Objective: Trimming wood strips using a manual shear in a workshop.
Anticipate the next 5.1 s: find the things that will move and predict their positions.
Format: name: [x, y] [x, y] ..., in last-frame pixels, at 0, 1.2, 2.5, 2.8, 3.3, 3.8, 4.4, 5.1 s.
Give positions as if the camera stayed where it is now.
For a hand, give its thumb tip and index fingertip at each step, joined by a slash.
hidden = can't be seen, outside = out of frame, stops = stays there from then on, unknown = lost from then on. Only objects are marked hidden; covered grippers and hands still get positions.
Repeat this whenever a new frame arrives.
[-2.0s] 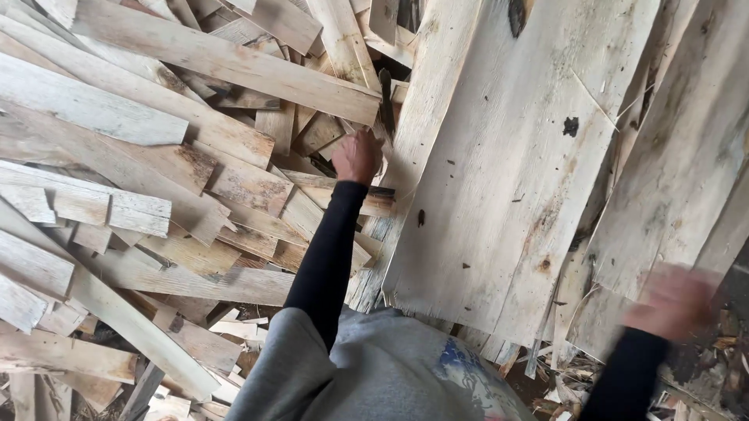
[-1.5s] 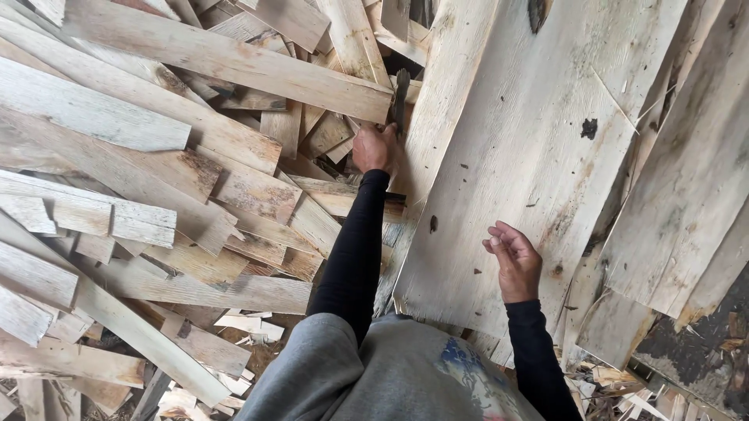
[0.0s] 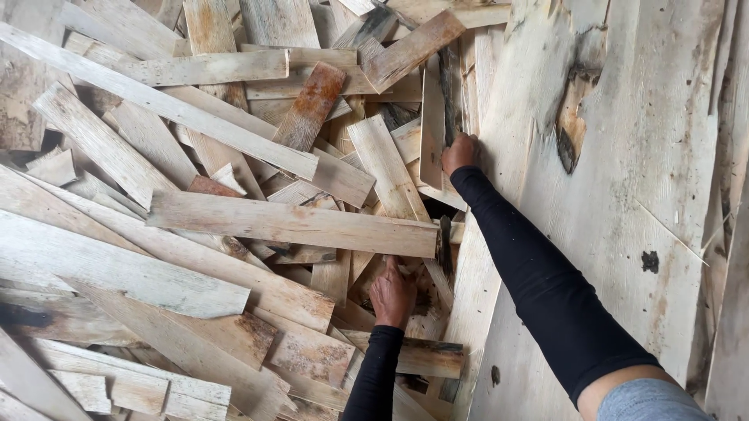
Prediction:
wide pale veneer sheet with small dark spots: [609, 234] [609, 234] [586, 291] outside outside outside outside hidden
veneer sheet with long dark split streak: [501, 152] [501, 152] [501, 152] [501, 152] [501, 152] [501, 152] [540, 282] [694, 372]
left hand: [413, 277]/[394, 256] [455, 348]/[440, 321] [475, 403]/[464, 388] outside/[569, 408] [496, 398]/[479, 360] [453, 381]/[423, 346] [471, 385]/[439, 352] [493, 393]/[475, 365]
right hand: [449, 147]/[458, 142] [693, 385]/[703, 376] outside outside outside [590, 418]/[637, 407] outside outside

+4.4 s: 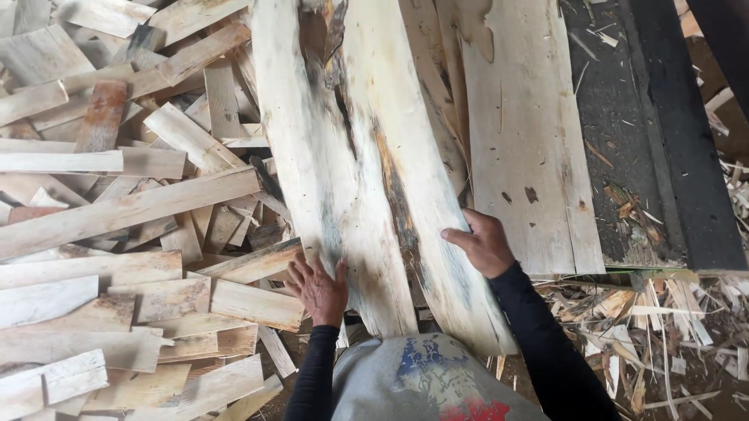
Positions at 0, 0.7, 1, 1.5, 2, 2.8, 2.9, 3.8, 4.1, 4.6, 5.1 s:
veneer sheet with long dark split streak: [369, 164] [464, 170] [511, 160] [511, 170] [510, 179] [515, 293] stops
orange veneer sheet with mossy oval knot: hidden [323, 184] [323, 184] [323, 184] [323, 184] [309, 173] [309, 169] [341, 155] [446, 164] [528, 134] [496, 133]
left hand: [342, 261]/[311, 252] [360, 258]/[346, 249] [360, 281]/[333, 260] [340, 275]/[323, 269] [348, 276]/[323, 270] [342, 228]/[308, 224] [337, 224]/[310, 223] [393, 177]/[383, 189] [487, 114]/[476, 136] [532, 241]/[515, 197] [335, 248]/[295, 235]
right hand: [445, 232]/[445, 221] [553, 235]/[554, 221] [598, 205]/[611, 189] [438, 258]/[441, 227] [464, 240]/[462, 217] [389, 292]/[389, 254] [389, 292]/[389, 255] [424, 252]/[421, 232] [484, 241]/[481, 238] [579, 240]/[572, 232] [541, 251]/[538, 244]

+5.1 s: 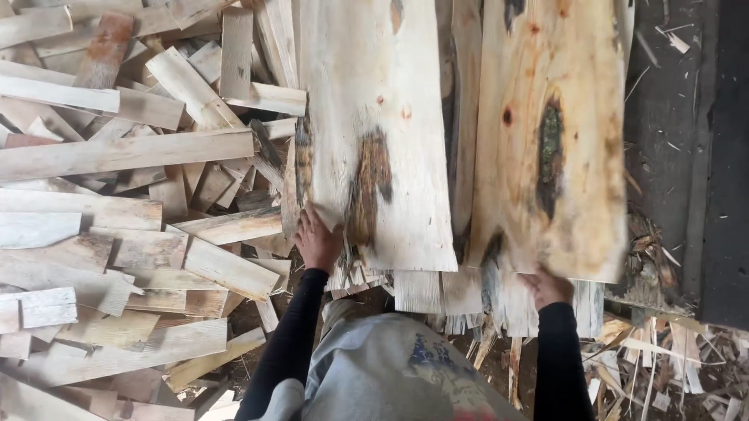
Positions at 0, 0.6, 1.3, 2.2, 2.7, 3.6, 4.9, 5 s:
orange veneer sheet with mossy oval knot: [550, 140] [479, 33] stops
pale veneer sheet with brown patch: [377, 140] [396, 135] [529, 159] [580, 136] stops
bunch of narrow stained veneer strips: hidden hidden [335, 158] [335, 158] [348, 146] [351, 137] [402, 121] [401, 120]
left hand: [343, 223]/[304, 201] [346, 217]/[331, 208] [407, 215]/[404, 217] [358, 214]/[328, 199] [346, 189]/[309, 175] [352, 187]/[346, 185] [347, 156]/[325, 165] [346, 155]/[325, 164]
right hand: [552, 267]/[550, 258] [446, 218]/[467, 208] [597, 269]/[598, 256] [392, 259]/[393, 233] [392, 259]/[394, 234] [367, 194]/[376, 172] [438, 127]/[447, 112] [438, 127]/[447, 111]

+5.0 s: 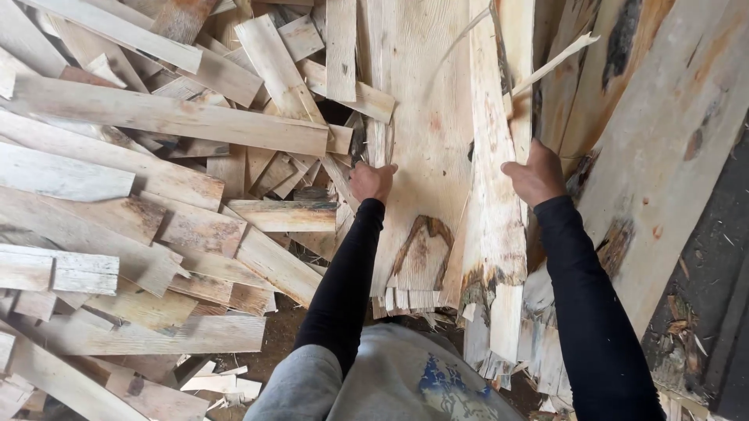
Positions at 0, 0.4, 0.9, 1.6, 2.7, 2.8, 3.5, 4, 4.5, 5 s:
bunch of narrow stained veneer strips: [500, 175] [500, 179] [518, 142] [520, 158] [428, 147] [428, 147] [428, 147] hidden hidden hidden
stack of veneer sheets with brown arch mark: [424, 152] [423, 158] [431, 126] [381, 140] [302, 163] [301, 161] [323, 180] [482, 189] hidden hidden
veneer sheet with large oval hole and notched end: hidden hidden hidden hidden hidden hidden hidden hidden [551, 193] [529, 205]
ragged veneer sheet with narrow bark knot: hidden hidden hidden hidden hidden hidden hidden hidden [482, 185] [447, 187]
left hand: [394, 167]/[370, 171] [394, 155]/[378, 155] [412, 145]/[397, 151] [334, 137]/[333, 142] [257, 159]/[262, 146] [262, 158]/[268, 146] [331, 137]/[318, 139] [499, 204]/[453, 162] [545, 262]/[546, 208] [385, 249]/[374, 247]
right hand: [505, 164]/[518, 148] [509, 163]/[520, 149] [509, 145]/[530, 134] [520, 159]/[538, 140] [363, 207]/[373, 185] [336, 168]/[357, 149] [316, 74]/[329, 74] [540, 92]/[534, 87] [613, 231]/[632, 222] [561, 324]/[585, 319]

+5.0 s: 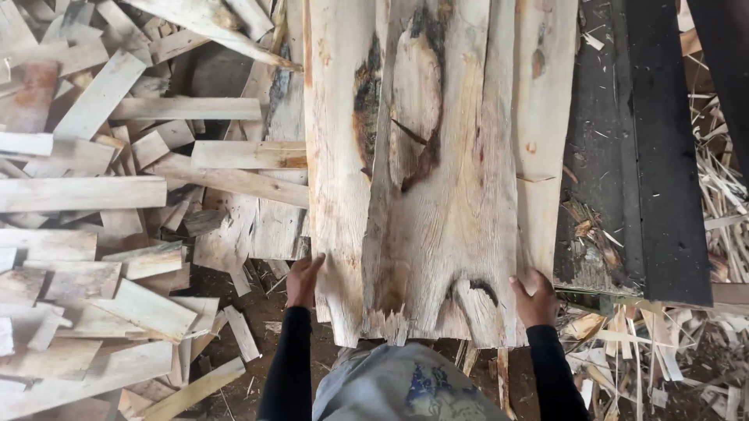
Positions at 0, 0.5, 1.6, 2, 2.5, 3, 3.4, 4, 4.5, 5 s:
veneer sheet with large oval hole and notched end: [442, 175] [436, 182] [452, 176] [448, 171] [444, 171] [431, 174] [391, 177] [397, 180] [376, 191] [373, 184]
left hand: [321, 256]/[317, 259] [320, 267]/[319, 271] [386, 279]/[378, 270] [410, 281]/[402, 286] [399, 279]/[397, 273] [361, 297]/[365, 279] [334, 302]/[332, 293] [365, 301]/[361, 293] [469, 241]/[438, 205] [449, 240]/[438, 222]
right hand: [512, 278]/[535, 266] [521, 265]/[542, 271] [501, 292]/[518, 284] [514, 278]/[518, 273] [517, 263]/[514, 248] [510, 273]/[508, 238] [473, 283]/[480, 260] [478, 270]/[479, 269] [447, 294]/[454, 288] [459, 133]/[459, 99]

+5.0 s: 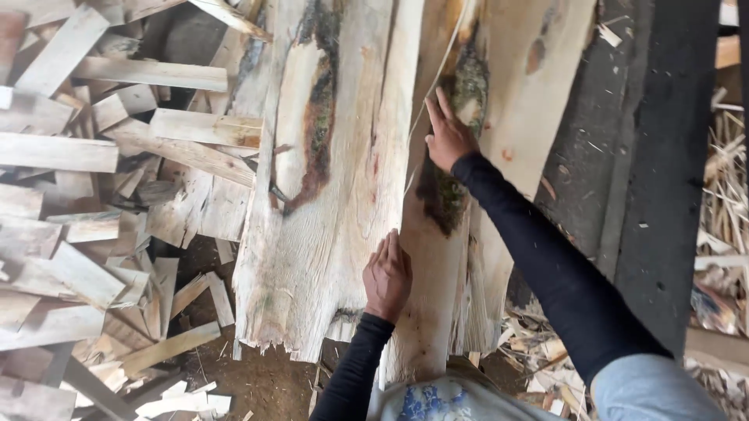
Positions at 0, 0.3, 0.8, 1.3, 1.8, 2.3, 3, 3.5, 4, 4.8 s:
veneer sheet with large oval hole and notched end: [334, 181] [331, 171] [323, 170] [360, 167] [407, 176] [414, 195] [204, 174] stops
veneer piece with mossy ring knot: [439, 216] [439, 216] [439, 216] [439, 216] [439, 216] [439, 216] [439, 216] [440, 242] [423, 283] [621, 250]
left hand: [402, 251]/[392, 230] [398, 235]/[387, 215] [389, 197]/[381, 179] [285, 261]/[251, 258] [345, 305]/[346, 294] [334, 325]/[325, 298] [339, 319]/[311, 286] [310, 309]/[274, 292] [333, 336]/[315, 302] [361, 267]/[336, 237]
right hand: [430, 133]/[432, 95] [423, 129]/[431, 133] [496, 159]/[498, 129] [406, 260]/[405, 243] [506, 291]/[512, 289] [475, 314]/[478, 301] [442, 308]/[470, 279] [462, 272]/[460, 264] [440, 268]/[441, 237] [674, 243]/[672, 240]

